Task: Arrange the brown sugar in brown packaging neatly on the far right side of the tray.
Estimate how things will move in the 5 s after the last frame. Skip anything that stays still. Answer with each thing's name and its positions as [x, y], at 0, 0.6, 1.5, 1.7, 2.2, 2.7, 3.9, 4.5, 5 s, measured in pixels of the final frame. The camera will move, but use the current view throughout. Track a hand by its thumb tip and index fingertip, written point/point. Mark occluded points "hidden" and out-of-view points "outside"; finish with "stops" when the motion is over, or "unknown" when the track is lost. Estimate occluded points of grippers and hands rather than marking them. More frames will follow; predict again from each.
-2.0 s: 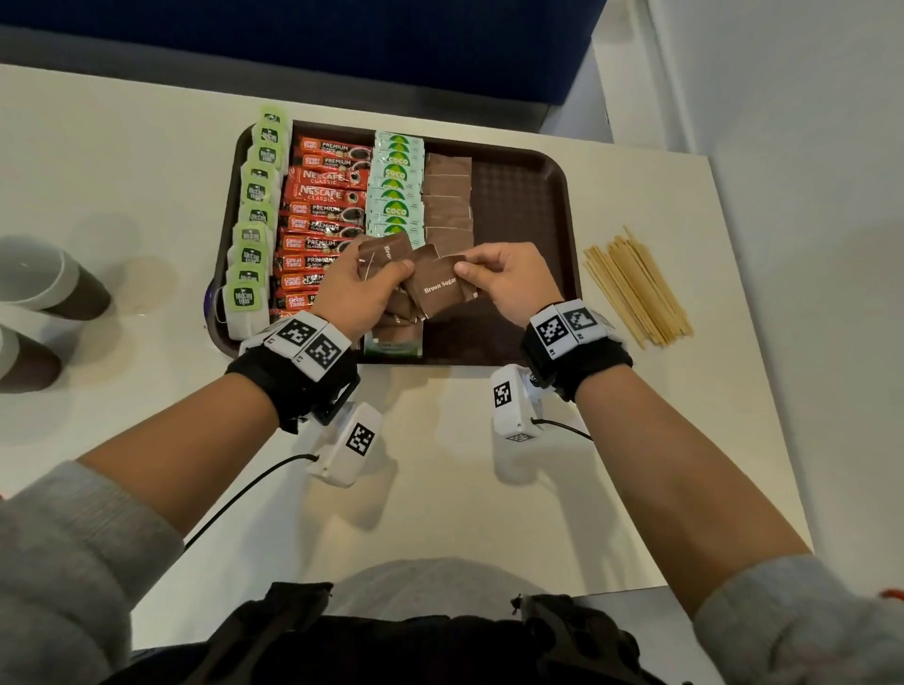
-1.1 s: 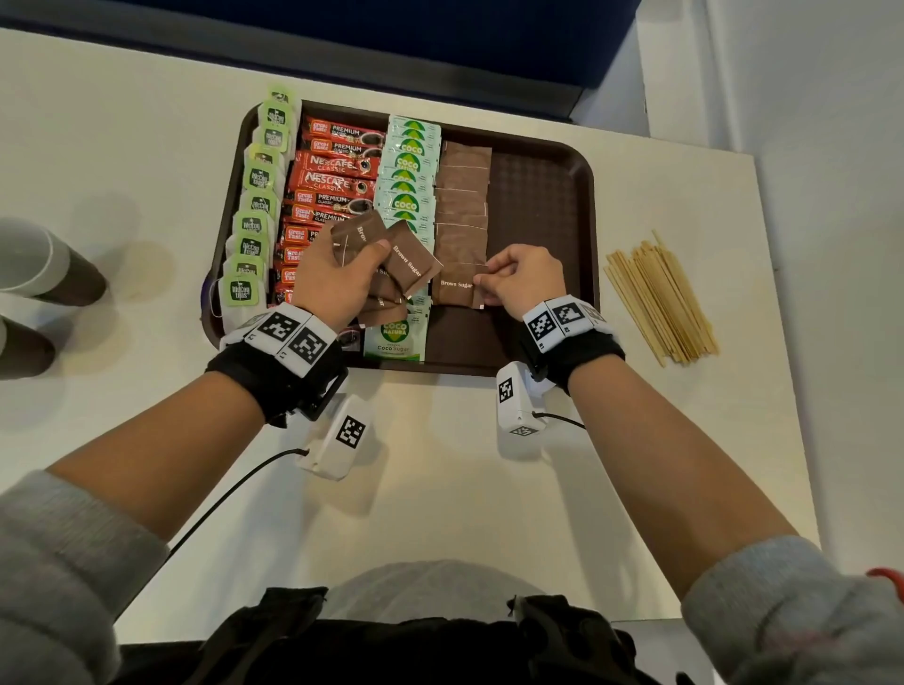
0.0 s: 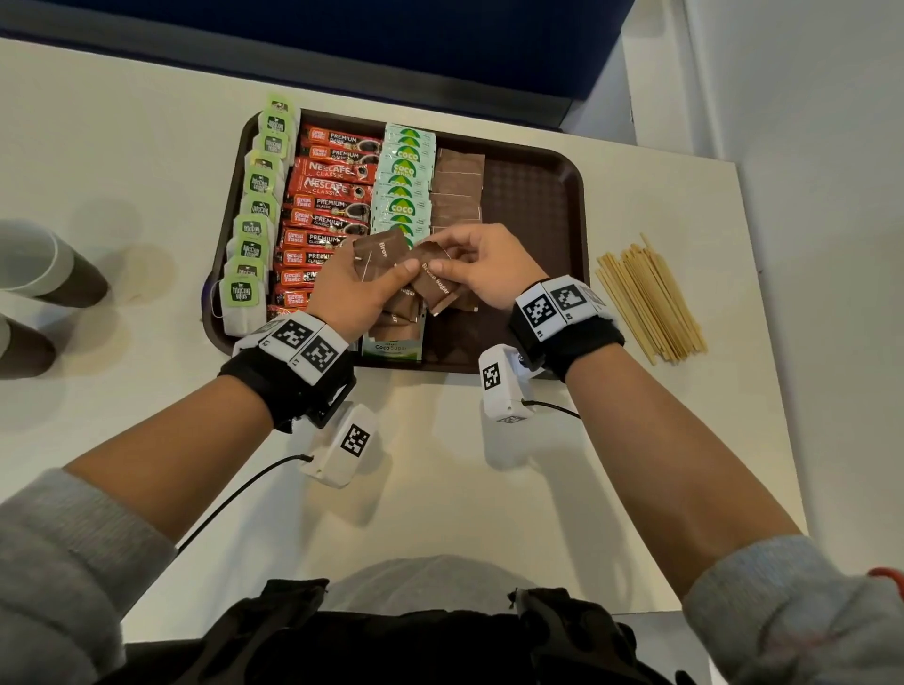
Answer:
brown sugar packet: [435, 278] [450, 266] [453, 301] [453, 301] [456, 306] [459, 313] hidden hidden hidden
brown sugar packet: hidden hidden hidden hidden hidden [431, 271] [455, 313] [457, 315] [462, 330]
brown sugar packet: hidden hidden hidden hidden hidden hidden [396, 310] [403, 310] [419, 286]
left hand: [421, 259]/[398, 246] [417, 262]/[394, 244] [411, 260]/[386, 241] [409, 260]/[388, 243] [440, 276]/[398, 246] [416, 273]/[395, 243] [404, 271]/[384, 247] [405, 288]/[393, 253] [433, 283]/[397, 249]
right hand: [428, 266]/[420, 246] [457, 269]/[464, 264] [463, 302]/[480, 283] [463, 297]/[483, 281] [404, 308]/[423, 279] [439, 266]/[444, 269] [463, 307]/[470, 296] [463, 298]/[478, 289] [428, 303]/[446, 291]

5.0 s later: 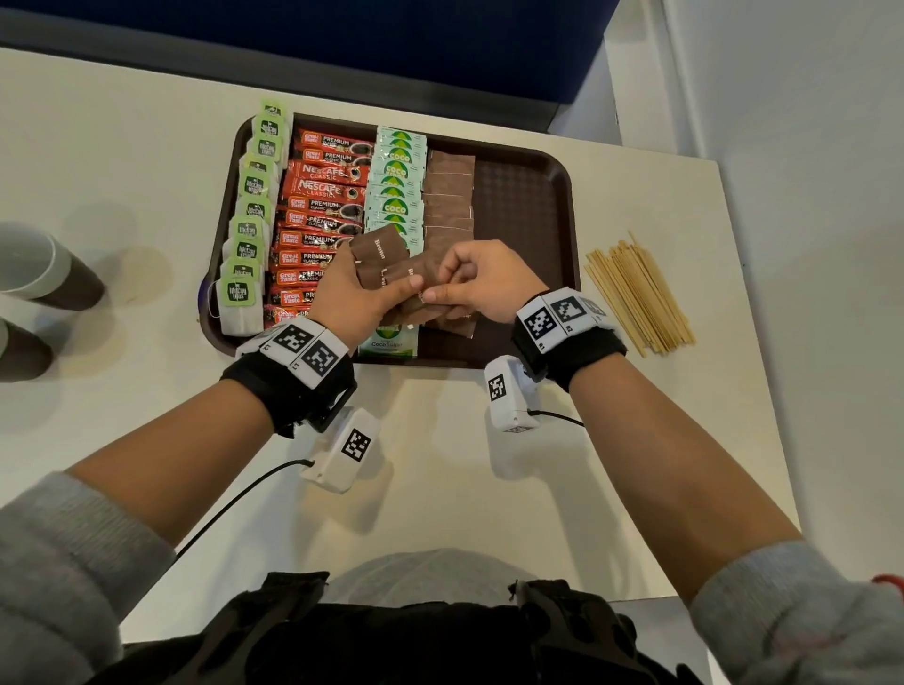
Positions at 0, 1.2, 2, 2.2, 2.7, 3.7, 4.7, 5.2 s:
brown sugar packet: [414, 281] [452, 319] [448, 318] [448, 319] [451, 331] [451, 331] hidden hidden
brown sugar packet: hidden hidden hidden hidden hidden [446, 301] [449, 334] [450, 336]
left hand: [427, 279]/[391, 246] [407, 279]/[382, 251] [401, 281]/[383, 252] [400, 283]/[387, 255] [442, 307]/[402, 265] [413, 287]/[396, 260] [415, 289]/[397, 259] [405, 261]/[393, 231]
right hand: [423, 298]/[440, 286] [465, 312]/[471, 306] [463, 309]/[467, 297] [463, 310]/[471, 297] [409, 290]/[425, 282] [459, 293]/[449, 279] [454, 318]/[450, 312] [409, 286]/[423, 261]

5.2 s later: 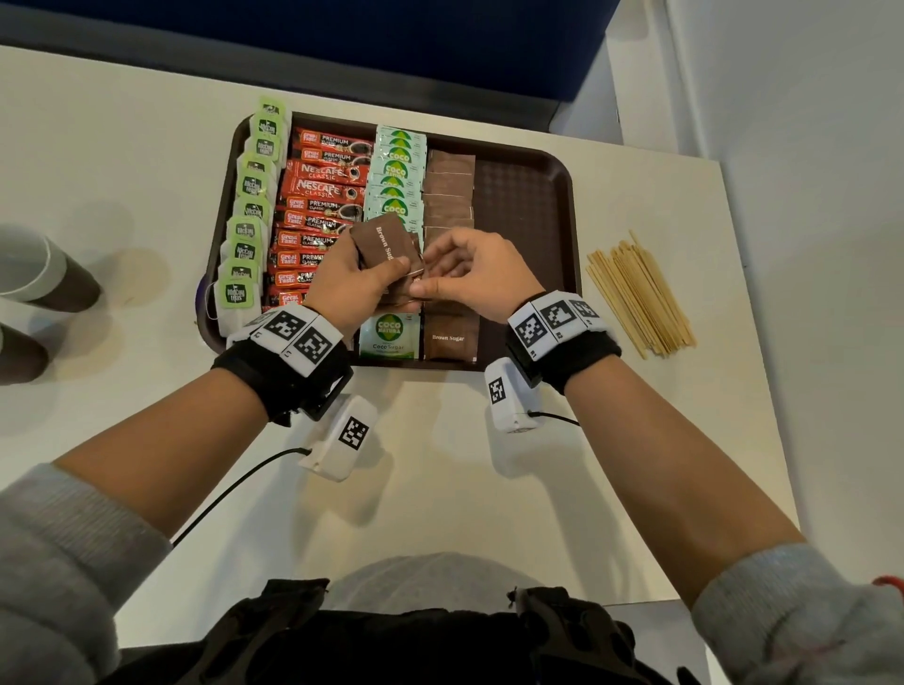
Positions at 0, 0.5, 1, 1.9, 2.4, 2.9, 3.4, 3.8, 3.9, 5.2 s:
stack of brown sugar packets: [386, 246] [394, 203] [404, 172] [399, 160] [396, 154] [400, 156] [400, 158] [405, 161] [410, 163] [405, 195]
brown sugar packet: hidden [430, 217] [459, 177] [468, 138] [457, 131] [451, 140] [450, 142] [450, 132] stops
left hand: [404, 263]/[392, 232] [413, 218]/[410, 196] [425, 186]/[416, 160] [428, 168]/[416, 159] [413, 168]/[408, 150] [419, 170]/[412, 150] [418, 172]/[410, 155] [424, 175]/[419, 161] [431, 177]/[427, 158] [423, 153]/[411, 154]
right hand: [409, 288]/[423, 263] [436, 228]/[443, 204] [463, 170]/[469, 142] [481, 158]/[475, 149] [480, 136]/[471, 129] [471, 148]/[471, 136] [468, 156]/[470, 141] [468, 128]/[477, 129] [450, 115]/[455, 131] [473, 138]/[463, 130]

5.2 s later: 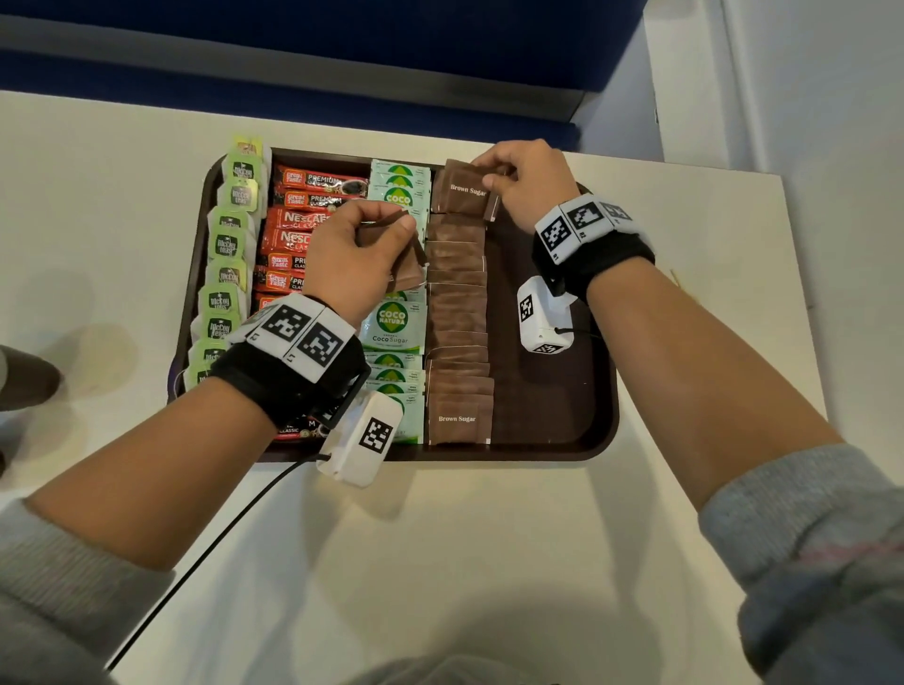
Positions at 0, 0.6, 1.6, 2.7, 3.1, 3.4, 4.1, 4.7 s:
stack of brown sugar packets: [403, 263] [404, 262] [416, 253] [417, 293] [432, 308] [425, 298] hidden hidden
brown sugar packet: hidden hidden [445, 247] [440, 227] [452, 243] [427, 220] [461, 205] [460, 227]
left hand: [422, 213]/[408, 213] [416, 220]/[407, 214] [411, 222]/[414, 201] [433, 242]/[424, 243] [452, 254]/[446, 255] [432, 247]/[433, 242] [423, 250]/[406, 222] [422, 252]/[405, 224]
right hand: [486, 173]/[473, 161] [473, 193]/[470, 176] [434, 194]/[432, 219] [463, 211]/[441, 192] [442, 208]/[410, 191] [435, 232]/[438, 218] [489, 185]/[463, 174] [487, 206]/[471, 193]

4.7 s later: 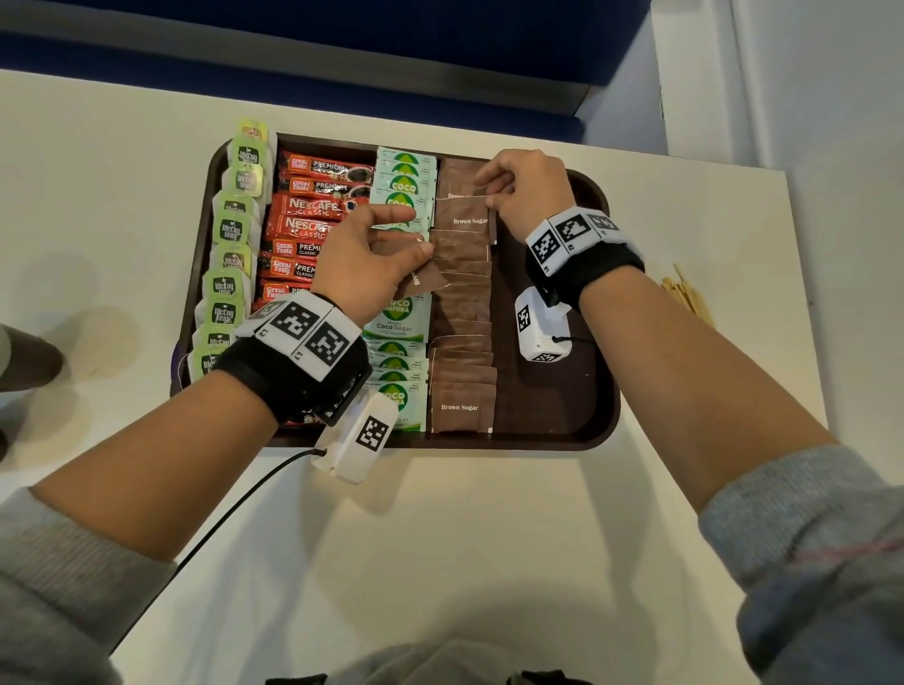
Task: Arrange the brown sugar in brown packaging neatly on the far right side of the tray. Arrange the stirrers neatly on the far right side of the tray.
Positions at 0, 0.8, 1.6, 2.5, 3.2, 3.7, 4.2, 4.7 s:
brown sugar packet: [420, 273] [417, 277] [443, 251] [466, 218] [464, 220] [465, 220] [472, 222] [476, 224]
bunch of wooden stirrers: [685, 301] [685, 301] [685, 301] [685, 301] [685, 301] [685, 301] [685, 301] [827, 414]
left hand: [428, 240]/[412, 212] [425, 243]/[410, 215] [461, 262]/[423, 204] [446, 227]/[427, 191] [472, 257]/[452, 222] [474, 259]/[457, 215] [486, 254]/[472, 213] [663, 359]/[646, 321]
right hand: [492, 197]/[477, 183] [502, 190]/[487, 183] [445, 234]/[446, 225] [484, 221]/[487, 213] [478, 232]/[493, 200] [484, 224]/[494, 189] [518, 218]/[528, 195] [669, 343]/[726, 297]

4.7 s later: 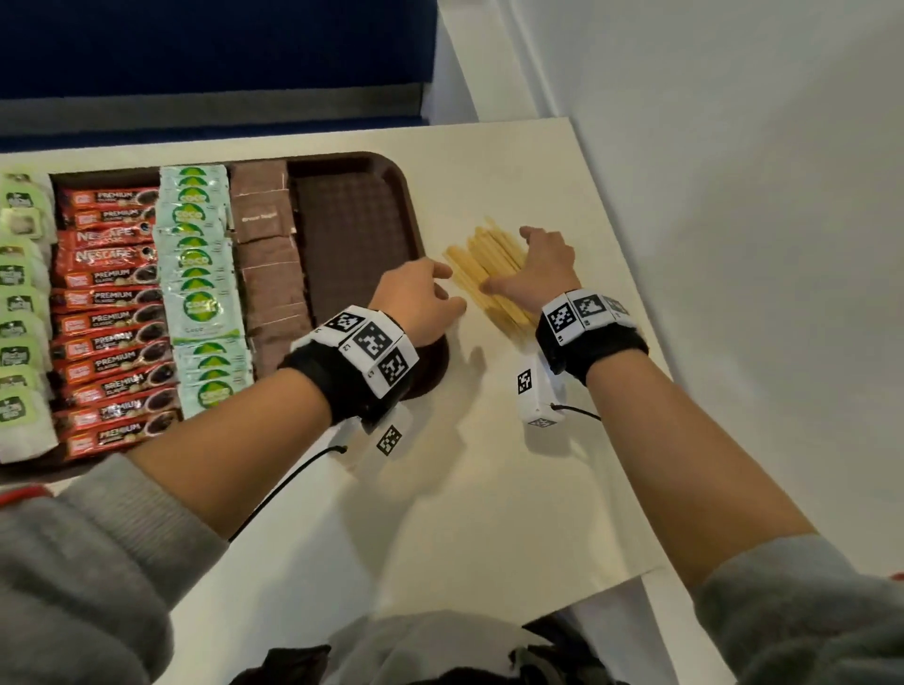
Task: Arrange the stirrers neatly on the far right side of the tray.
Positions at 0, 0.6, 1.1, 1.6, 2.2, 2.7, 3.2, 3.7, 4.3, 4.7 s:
bunch of wooden stirrers: [497, 280] [543, 285] [545, 274] [545, 271] [502, 269] [328, 294] [200, 301] [160, 329] [176, 324] [237, 294]
left hand: [462, 293]/[448, 266] [502, 296]/[500, 307] [493, 285]/[500, 302] [494, 274]/[512, 283] [431, 187]/[423, 195] [343, 206]/[336, 217] [218, 206]/[236, 215] [204, 207]/[235, 234] [230, 204]/[238, 237] [256, 187]/[265, 209]
right hand: [482, 282]/[525, 231] [499, 304]/[510, 271] [513, 288]/[522, 295] [502, 285]/[518, 288] [450, 293]/[451, 280] [357, 301]/[363, 293] [324, 309]/[334, 279] [315, 317]/[320, 286] [312, 259]/[330, 286] [337, 312]/[346, 292]

